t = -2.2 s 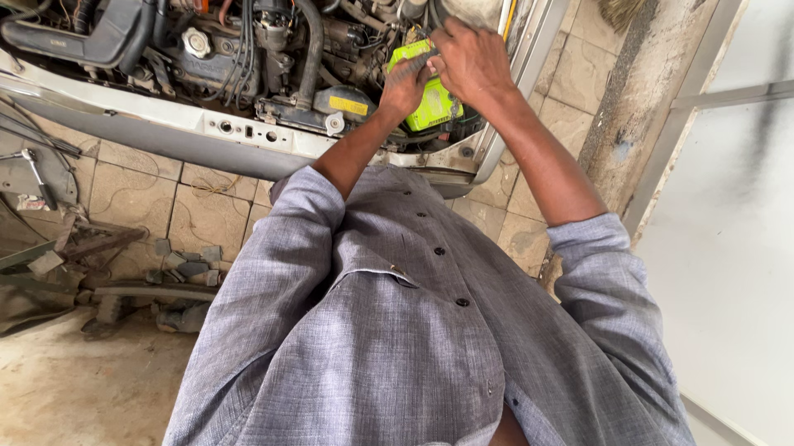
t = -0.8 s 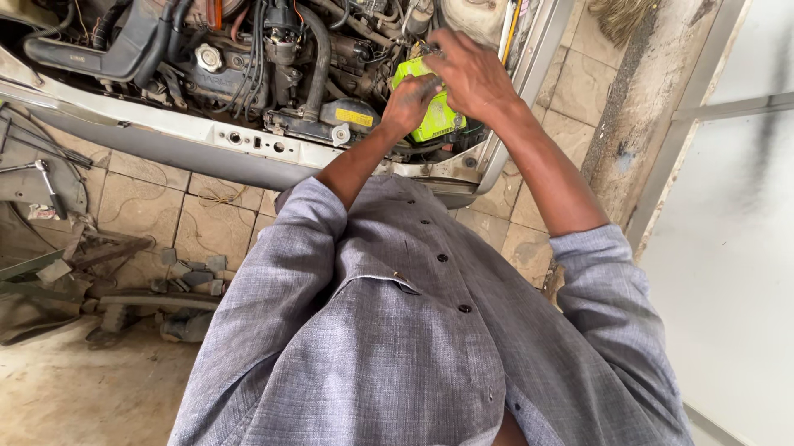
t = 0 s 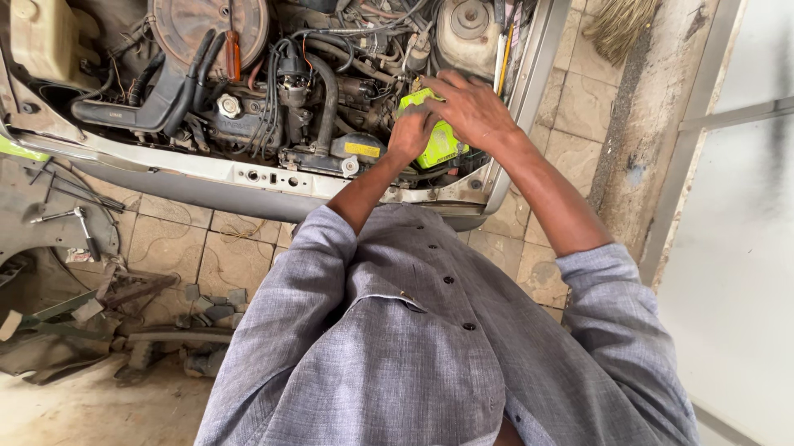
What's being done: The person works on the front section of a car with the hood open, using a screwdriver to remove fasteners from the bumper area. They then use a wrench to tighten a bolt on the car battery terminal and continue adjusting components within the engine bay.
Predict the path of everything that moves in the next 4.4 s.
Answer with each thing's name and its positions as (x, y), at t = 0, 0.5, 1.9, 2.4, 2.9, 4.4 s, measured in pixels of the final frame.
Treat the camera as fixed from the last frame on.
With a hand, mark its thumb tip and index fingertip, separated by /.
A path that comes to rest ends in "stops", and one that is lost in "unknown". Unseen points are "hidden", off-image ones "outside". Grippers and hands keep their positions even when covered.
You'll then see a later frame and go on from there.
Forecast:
right hand: (443, 113)/(429, 94) (445, 113)/(439, 93) (456, 111)/(437, 75) (459, 102)/(441, 75) (443, 116)/(436, 97) (465, 118)/(437, 93)

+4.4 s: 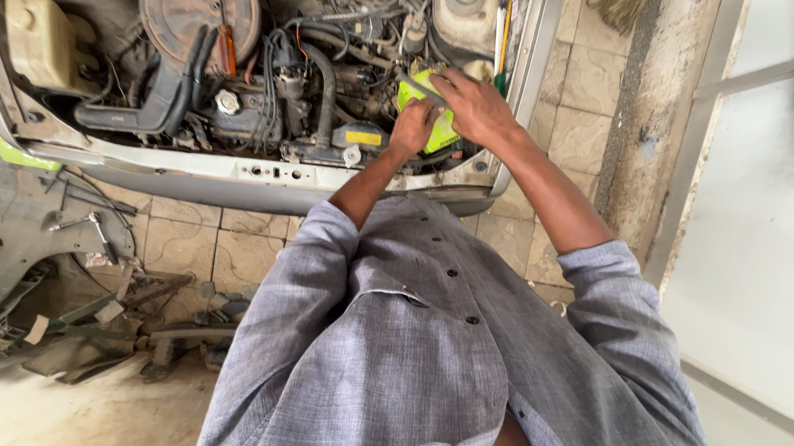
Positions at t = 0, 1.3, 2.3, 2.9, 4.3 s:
T-handle socket wrench: (432, 97) (445, 92) (492, 74) stops
left hand: (438, 110)/(436, 105) (428, 125)/(421, 100) (394, 173)/(390, 167) (430, 136)/(429, 126) (482, 121)/(494, 73)
right hand: (464, 107)/(434, 82) (470, 76)/(462, 58) (513, 61)/(511, 38) (499, 47)/(508, 29) (500, 72)/(510, 51)

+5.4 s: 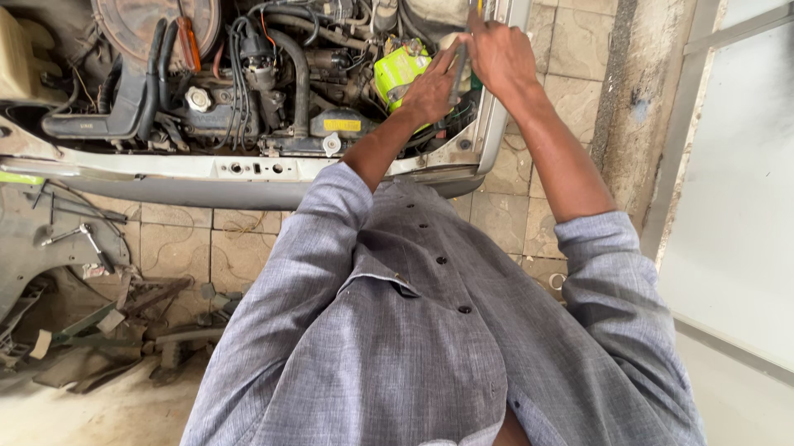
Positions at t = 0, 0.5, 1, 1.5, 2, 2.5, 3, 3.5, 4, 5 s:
T-handle socket wrench: (462, 57) (465, 50) (459, 53) (456, 60) (468, 44) (467, 67) (400, 167) (392, 188) (367, 179) (332, 189)
left hand: (452, 105)/(462, 51) (451, 102)/(460, 51) (449, 102)/(460, 57) (449, 101)/(458, 47) (452, 121)/(458, 83) (372, 189)/(370, 176) (325, 182)/(342, 176) (320, 190)/(329, 183) (304, 167)/(305, 173) (300, 157)/(303, 154)
right hand: (476, 48)/(474, 24) (475, 52)/(468, 20) (462, 61)/(474, 44) (466, 64)/(465, 39) (466, 50)/(473, 35) (494, 52)/(496, 59) (435, 149)/(431, 152) (421, 191)/(417, 183) (396, 188)/(390, 177) (337, 219)/(338, 203)

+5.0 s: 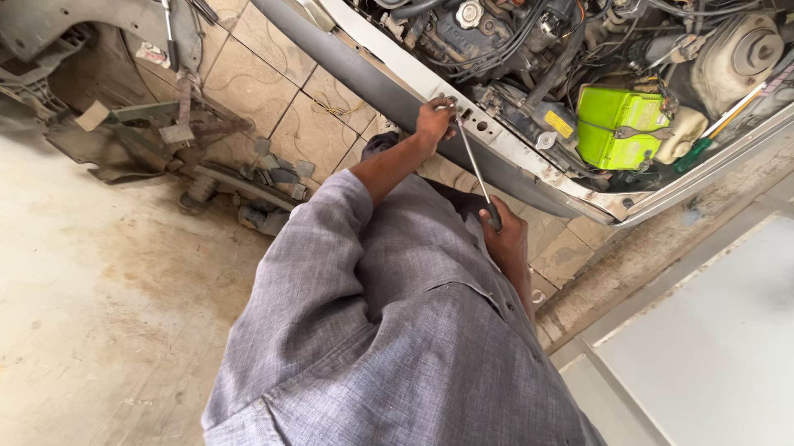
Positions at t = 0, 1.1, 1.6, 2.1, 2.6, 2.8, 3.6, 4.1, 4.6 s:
T-handle socket wrench: (475, 167) (395, 197) (357, 231) (357, 206) (356, 180) (355, 167) (352, 97) outside outside
left hand: (454, 108)/(455, 105) (349, 83)/(352, 78) outside outside outside outside (274, 44)/(286, 32) outside outside
right hand: (482, 210)/(490, 195) (396, 200)/(401, 200) (337, 212)/(336, 217) (347, 209)/(346, 209) (328, 216)/(323, 218) (337, 212)/(332, 216) (370, 152)/(356, 159) outside outside

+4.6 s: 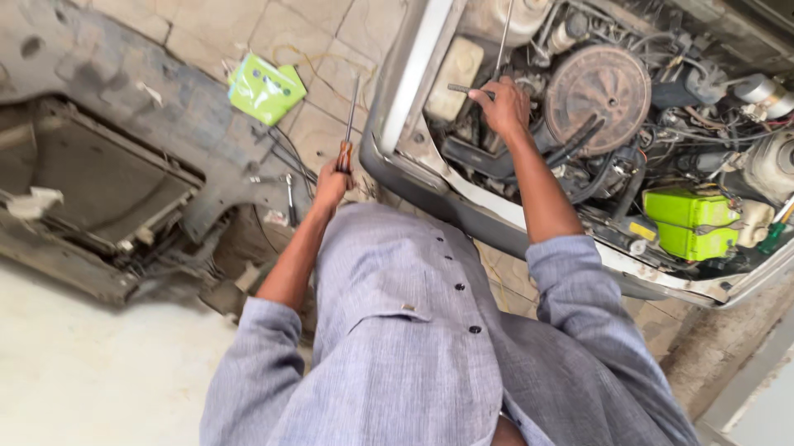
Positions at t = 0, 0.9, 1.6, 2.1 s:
T-handle socket wrench: (501, 52) outside outside outside
orange-handled screwdriver: (347, 139) (268, 111) (265, 92) (288, 92)
left hand: (348, 181)/(351, 172) (287, 169)/(286, 156) (278, 151)/(278, 139) (289, 145)/(292, 135)
right hand: (471, 93)/(483, 92) (445, 35)/(448, 29) (429, 35)/outside (405, 88)/(422, 62)

